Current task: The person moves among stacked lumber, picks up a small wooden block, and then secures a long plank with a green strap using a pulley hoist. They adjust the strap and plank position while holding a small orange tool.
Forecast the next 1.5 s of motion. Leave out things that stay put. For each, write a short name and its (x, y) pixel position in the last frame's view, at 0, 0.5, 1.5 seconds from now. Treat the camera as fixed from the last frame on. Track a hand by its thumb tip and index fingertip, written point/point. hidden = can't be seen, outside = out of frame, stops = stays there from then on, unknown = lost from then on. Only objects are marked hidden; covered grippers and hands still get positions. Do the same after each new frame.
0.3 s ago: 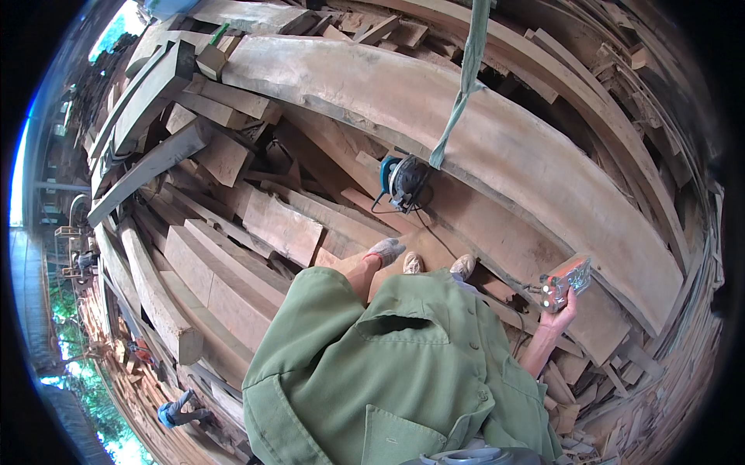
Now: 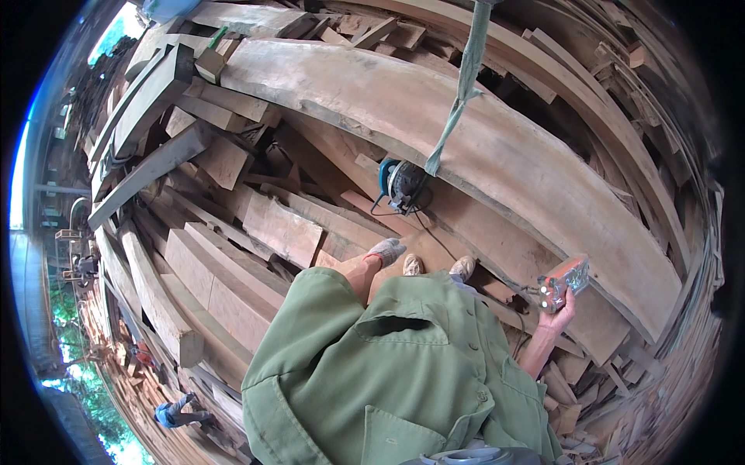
orange hoist remote control: (563, 282) (561, 278) (529, 245)
left hand: (404, 248)/(396, 242) (404, 247)/(395, 240) (387, 270)/(379, 268)
right hand: (571, 289)/(569, 278) (569, 286)/(568, 274) (548, 233)/(532, 229)

